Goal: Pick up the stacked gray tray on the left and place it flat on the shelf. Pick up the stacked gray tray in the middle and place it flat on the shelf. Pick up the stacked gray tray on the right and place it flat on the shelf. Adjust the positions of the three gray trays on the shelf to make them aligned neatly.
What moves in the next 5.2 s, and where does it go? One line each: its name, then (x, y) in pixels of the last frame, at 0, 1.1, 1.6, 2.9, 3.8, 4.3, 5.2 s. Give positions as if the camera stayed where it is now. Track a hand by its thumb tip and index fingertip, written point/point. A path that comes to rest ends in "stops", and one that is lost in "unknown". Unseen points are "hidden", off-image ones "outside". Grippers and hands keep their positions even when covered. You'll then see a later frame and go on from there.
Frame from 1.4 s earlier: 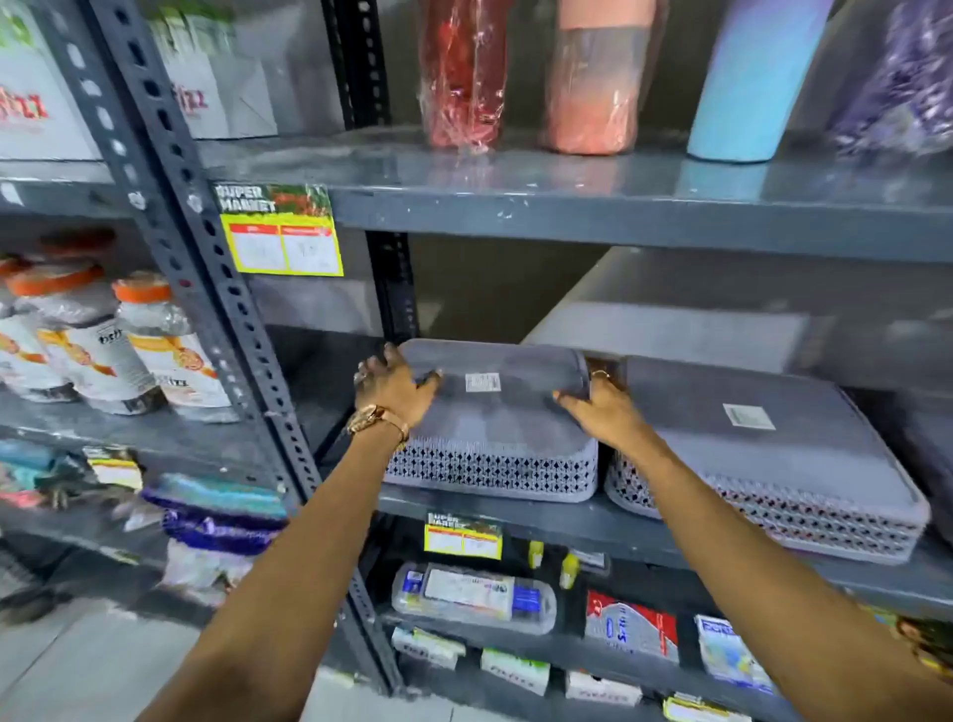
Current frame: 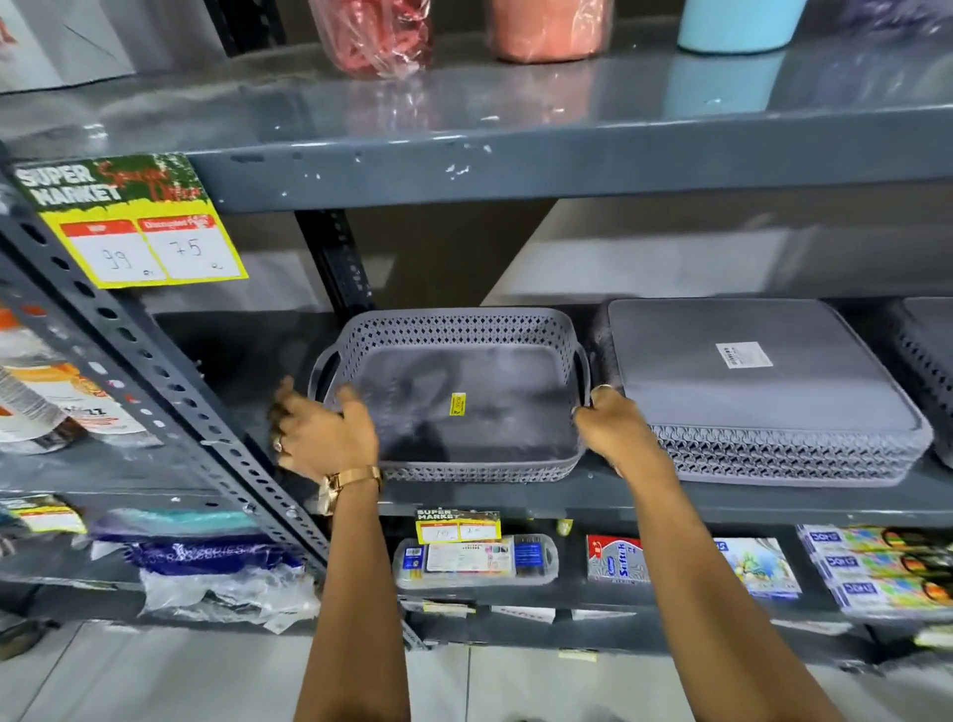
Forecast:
gray plastic tray stack: (454, 395) (388, 397) (388, 397) (388, 397) (388, 397) (388, 397) (409, 396)
gray plastic tray stack: (756, 387) (830, 293) (765, 389) (848, 383) (848, 383) (835, 384) (754, 385)
gray plastic tray stack: (926, 365) (926, 365) (926, 365) outside outside outside outside
left hand: (341, 393)/(294, 401) (653, 267)/(607, 274) (649, 385)/(623, 395) outside/(934, 309) outside outside/(952, 360) (622, 403)/(601, 384)
right hand: (582, 413)/(587, 421) outside (912, 369)/(895, 383) outside outside outside (898, 376)/(918, 404)

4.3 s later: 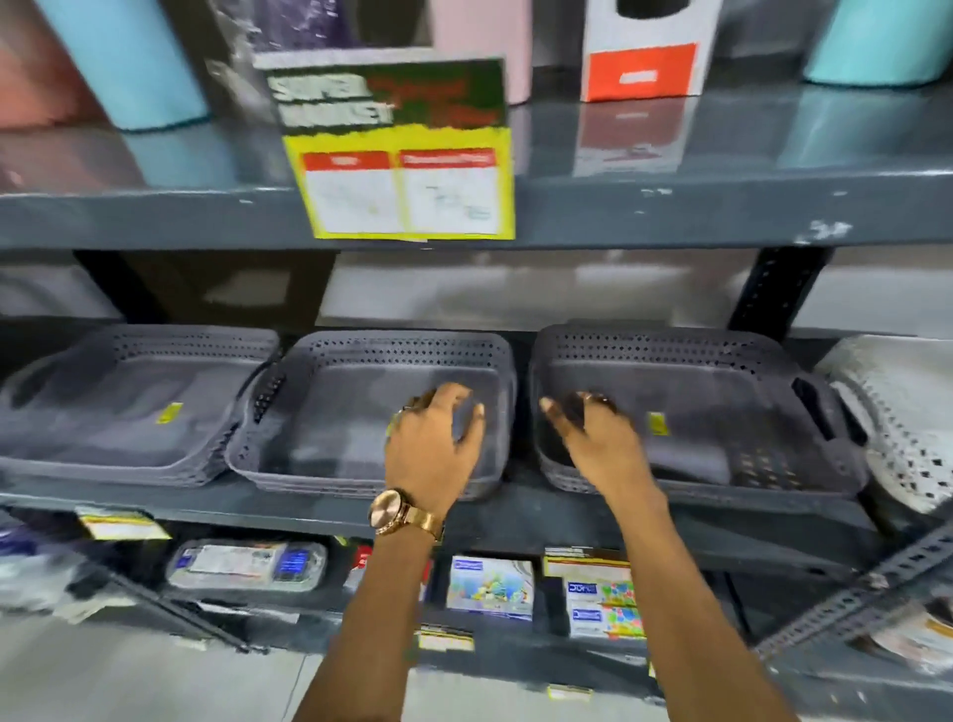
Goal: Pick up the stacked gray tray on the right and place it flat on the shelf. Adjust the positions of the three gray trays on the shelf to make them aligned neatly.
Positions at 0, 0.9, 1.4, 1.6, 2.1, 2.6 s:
gray plastic tray stack: (137, 405) (184, 404) (209, 375) (205, 384) (174, 419) (174, 421)
gray plastic tray stack: (380, 411) (389, 409) (395, 375) (394, 389) (379, 428) (378, 432)
gray plastic tray stack: (689, 412) (572, 415) (574, 382) (574, 399) (572, 449) (577, 449)
left hand: (480, 408)/(468, 395) (249, 419)/(243, 400) (272, 380)/(270, 369) (265, 396)/(265, 393) (237, 440)/(240, 419) (234, 443)/(237, 431)
right hand: (546, 402)/(576, 416) (504, 408)/(536, 435) (500, 369)/(523, 408) (497, 382)/(532, 421) (490, 420)/(542, 466) (510, 442)/(546, 481)

